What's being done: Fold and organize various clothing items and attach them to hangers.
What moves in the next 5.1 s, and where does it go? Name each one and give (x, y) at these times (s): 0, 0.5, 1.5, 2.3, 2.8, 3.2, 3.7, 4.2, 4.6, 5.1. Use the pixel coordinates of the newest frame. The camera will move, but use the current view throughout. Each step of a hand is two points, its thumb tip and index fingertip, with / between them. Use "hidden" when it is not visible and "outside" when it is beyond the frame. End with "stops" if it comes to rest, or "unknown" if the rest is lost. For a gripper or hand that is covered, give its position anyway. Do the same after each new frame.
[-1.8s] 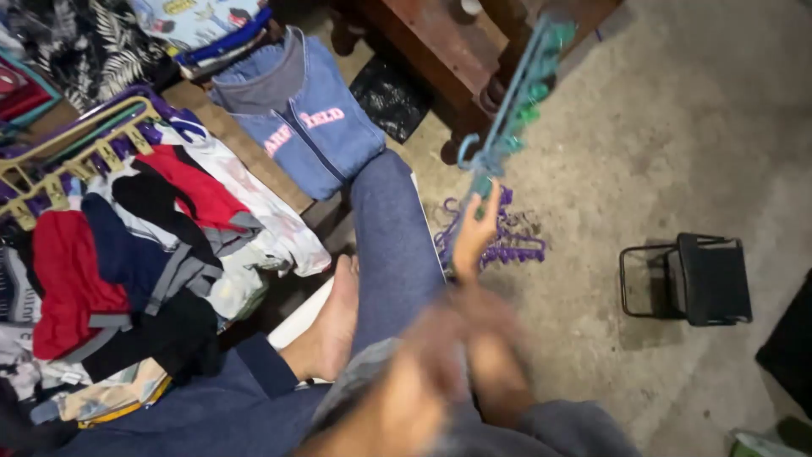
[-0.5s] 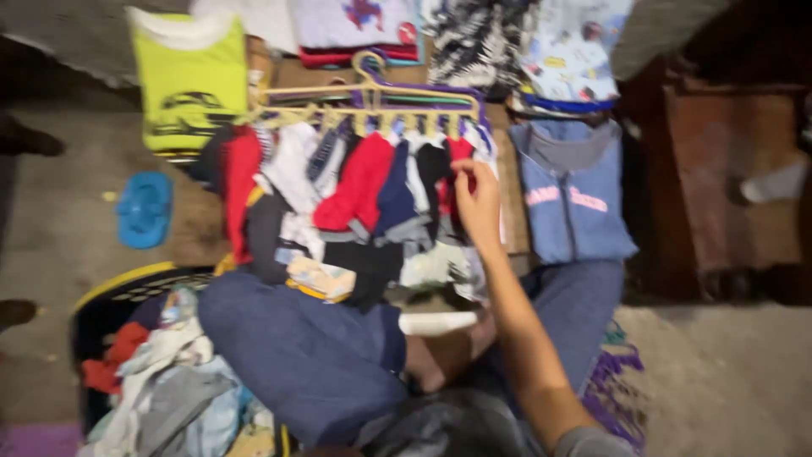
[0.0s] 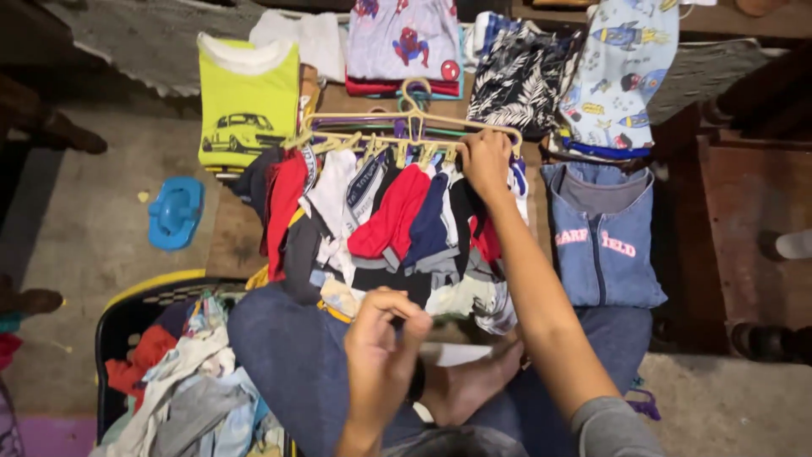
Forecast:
beige clip hanger: (409, 131) (406, 208) (406, 183) (407, 164) (416, 164) (426, 152) (433, 148) (442, 158) (441, 200) (474, 184)
bunch of red, navy and black underwear: (387, 213) (366, 248) (368, 240) (369, 239) (374, 241) (392, 242) (401, 250) (402, 251) (398, 263) (386, 253)
left hand: (429, 318)/(414, 313) (439, 255)/(432, 225) (446, 214)/(437, 195) (453, 190)/(442, 171) (460, 198)/(452, 167) (367, 214)/(363, 194) (414, 193)/(408, 176) (420, 198)/(403, 182) (393, 218)/(402, 198) (342, 219)/(353, 203)
right hand: (458, 149)/(461, 141) (480, 215)/(483, 204) (512, 201)/(524, 175) (481, 177)/(481, 166) (435, 203)/(441, 174) (446, 179)/(451, 159) (451, 181)/(455, 159) (421, 207)/(428, 186) (399, 218)/(405, 193) (405, 212)/(409, 187)

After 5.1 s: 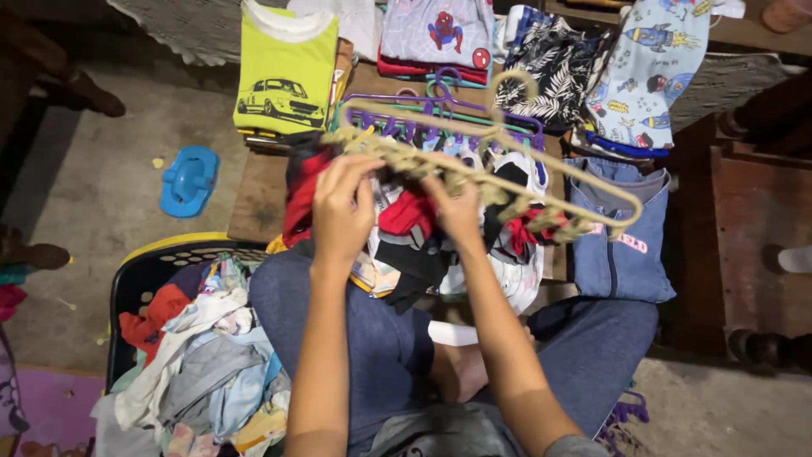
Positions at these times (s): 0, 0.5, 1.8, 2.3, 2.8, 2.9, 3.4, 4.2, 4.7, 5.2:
beige clip hanger: (488, 168) (595, 162) (543, 123) (556, 128) (607, 151) (601, 154) (618, 174) (701, 356) (609, 416) (609, 416)
bunch of red, navy and black underwear: (400, 222) (412, 214) (412, 222) (415, 222) (383, 221) (380, 219) (399, 205) stops
left hand: (365, 178)/(377, 163) (424, 191)/(396, 149) (419, 159)/(420, 161) (444, 190)/(438, 168) (484, 164)/(474, 154) (491, 169)/(482, 158) (508, 161)/(504, 154) (623, 411)/(634, 379) (612, 445)/(631, 428) (562, 324)/(568, 296)
right hand: (421, 183)/(427, 161) (523, 169)/(519, 147) (478, 177)/(472, 158) (499, 170)/(490, 163) (498, 178)/(540, 141) (503, 174)/(534, 145) (529, 172)/(536, 158) (664, 384)/(686, 392) (638, 437)/(653, 445) (635, 308)/(648, 300)

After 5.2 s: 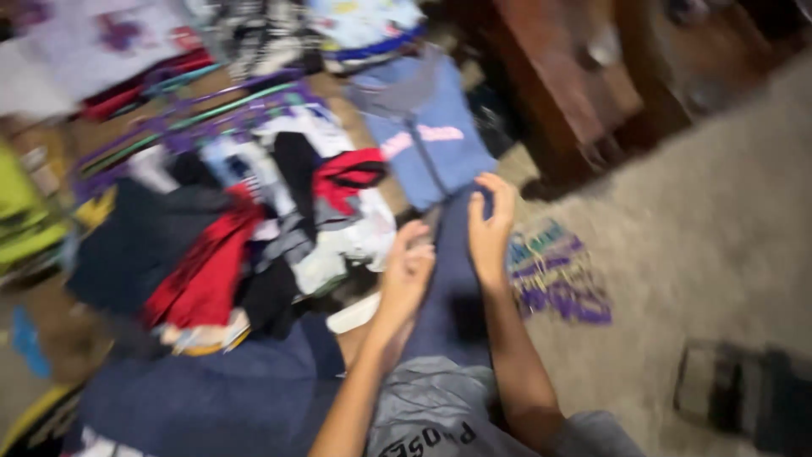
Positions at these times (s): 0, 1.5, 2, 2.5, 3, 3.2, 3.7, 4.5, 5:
bunch of red, navy and black underwear: (222, 248) outside outside outside outside outside stops
purple clip hanger: (197, 127) (197, 127) (197, 127) (197, 127) (197, 127) (197, 127) (197, 127) (227, 188) (235, 190)
white top with blue trim: hidden (292, 182) (292, 182) (292, 182) (292, 182) (292, 182) (292, 182) (327, 277) (330, 294)
left hand: (429, 254)/(420, 225) outside (188, 445)/outside outside outside outside (266, 283)/(270, 283) (297, 285)/(296, 269) (326, 302)/(324, 300)
right hand: (477, 195)/(481, 181) outside/(103, 453) outside outside outside (216, 334)/(215, 339) (299, 189)/(311, 184) (321, 229)/(315, 233) (320, 209)/(318, 207)

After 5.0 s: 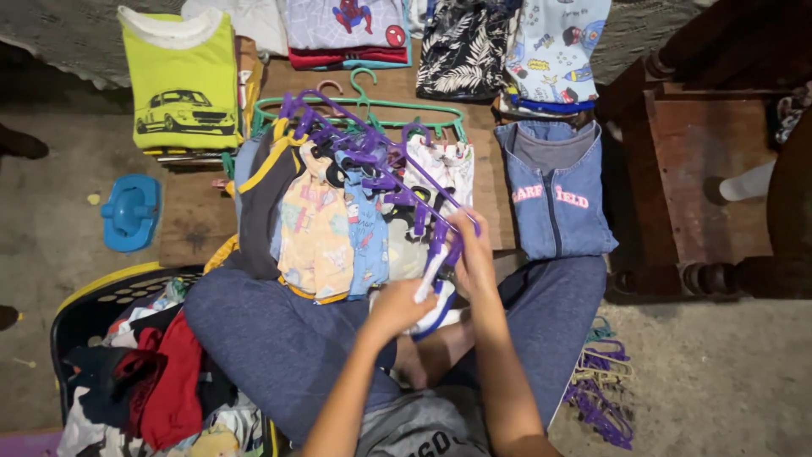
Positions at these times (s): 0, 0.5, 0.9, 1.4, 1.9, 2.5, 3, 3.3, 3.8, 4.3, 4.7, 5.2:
purple clip hanger: (387, 163) (378, 161) (395, 158) (384, 158) (391, 156) (374, 146) (370, 146) (383, 148) stops
white top with blue trim: (431, 289) (428, 293) (420, 304) (415, 249) (419, 243) (395, 260) (406, 270) (369, 288) outside (141, 339) stops
pale grey top with dark trim: (406, 241) (406, 241) (406, 241) (434, 255) (426, 266) (420, 253) (426, 251) (414, 269) (88, 409) (192, 376) stops
light blue printed top: (368, 235) (368, 235) (368, 235) (368, 235) (368, 235) (368, 235) (368, 235) (368, 235) (368, 235) (368, 235) (368, 235) (367, 183)
left hand: (436, 294)/(429, 292) (434, 298)/(427, 297) (420, 290)/(418, 286) (426, 219)/(431, 219) (433, 235)/(429, 229) (401, 255)/(391, 249) (415, 271)/(411, 266) (375, 273)/(378, 286) outside (218, 342)/(145, 372) (174, 310)/(109, 312) (381, 212)/(364, 201)
right hand: (468, 216)/(463, 213) (435, 228)/(471, 196) (469, 194)/(484, 174) (456, 208)/(462, 188) (428, 211)/(442, 198) (412, 192)/(422, 184) (412, 185)/(413, 191) (412, 179)/(426, 167) (190, 453)/(152, 429) (217, 388)/(198, 375) (244, 315)/(228, 304) (415, 188)/(407, 179)

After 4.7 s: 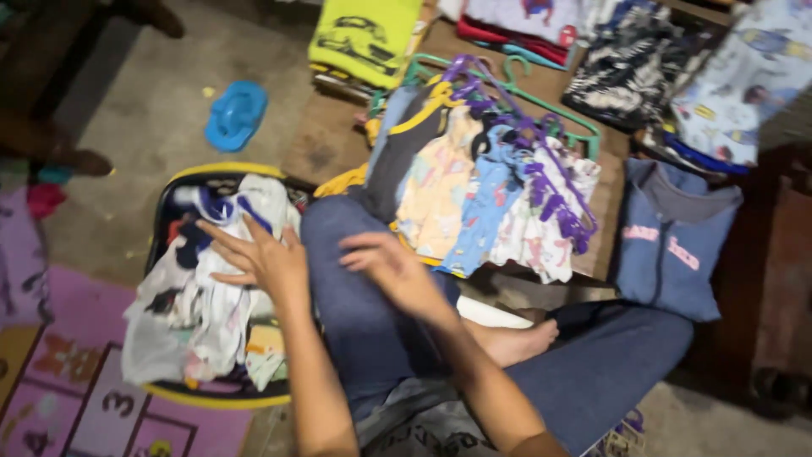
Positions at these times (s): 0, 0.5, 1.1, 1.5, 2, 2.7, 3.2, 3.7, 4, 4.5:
purple clip hanger: (527, 150) (527, 150) (523, 152) (531, 158) (522, 164) (607, 203) (560, 221) (558, 201) (551, 193) (579, 184)
light blue printed top: (486, 206) (504, 180) (471, 248) (462, 260) (486, 278) (511, 283) (488, 292) (468, 289) (472, 291) (469, 299)
peach printed top: (435, 188) (435, 188) (435, 188) (435, 188) (435, 188) (453, 236) (439, 239) (445, 230) (440, 236) (462, 237)
left hand: (290, 229)/(241, 210) (503, 212)/(492, 196) (444, 242)/(444, 239) (464, 256)/(473, 250) (478, 287)/(493, 273) (552, 244)/(544, 216) (516, 261)/(513, 242) (494, 258)/(499, 240) (492, 262)/(492, 242) (491, 258)/(484, 241)
right hand: (366, 259)/(352, 244) (536, 201)/(529, 189) (550, 175)/(526, 169) (562, 176)/(541, 171) (533, 168)/(524, 168) (611, 217)/(585, 191) (548, 216)/(555, 206) (551, 209)/(541, 199) (513, 204)/(516, 187) (562, 196)/(537, 178)

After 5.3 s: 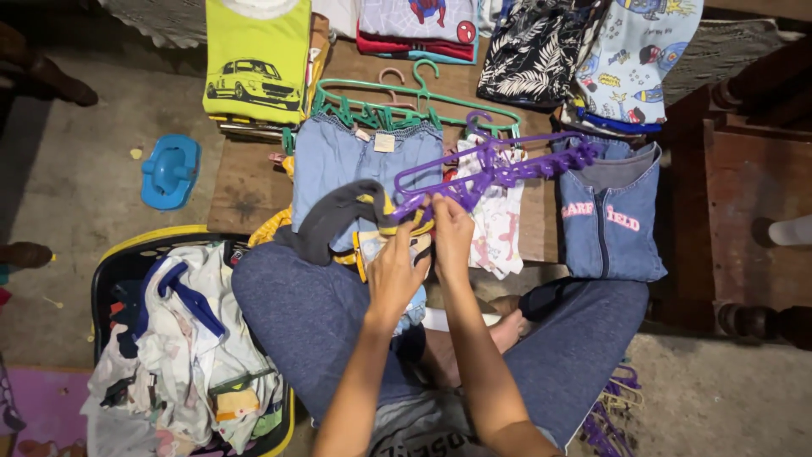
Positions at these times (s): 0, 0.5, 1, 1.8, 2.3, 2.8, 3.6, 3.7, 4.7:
purple clip hanger: (495, 173) (509, 171) (502, 171) (480, 172) (480, 172) (490, 189) (694, 326) (705, 364) (670, 439)
light blue printed top: (411, 311) (403, 327) (388, 350) (179, 407) (223, 352) (204, 397) hidden hidden hidden
peach printed top: (383, 254) (398, 273) (389, 294) (121, 353) (152, 316) (152, 316) hidden hidden hidden
dark grey top with yellow trim: (343, 216) (350, 229) (340, 256) (64, 372) (125, 372) (125, 372) hidden hidden hidden
left hand: (427, 257)/(412, 222) (415, 257)/(386, 220) (365, 279)/(367, 274) (140, 331)/(73, 334) (225, 319)/(167, 334) (371, 262)/(371, 260) (592, 383)/(602, 364) (606, 415)/(614, 392) (484, 280)/(487, 267)
right hand: (438, 197)/(426, 205) (437, 194)/(436, 192) (425, 193)/(418, 185) (211, 365)/(200, 339) (319, 245)/(304, 250) (453, 190)/(448, 201) (597, 352)/(610, 347) (605, 383)/(618, 379) (530, 275)/(531, 264)

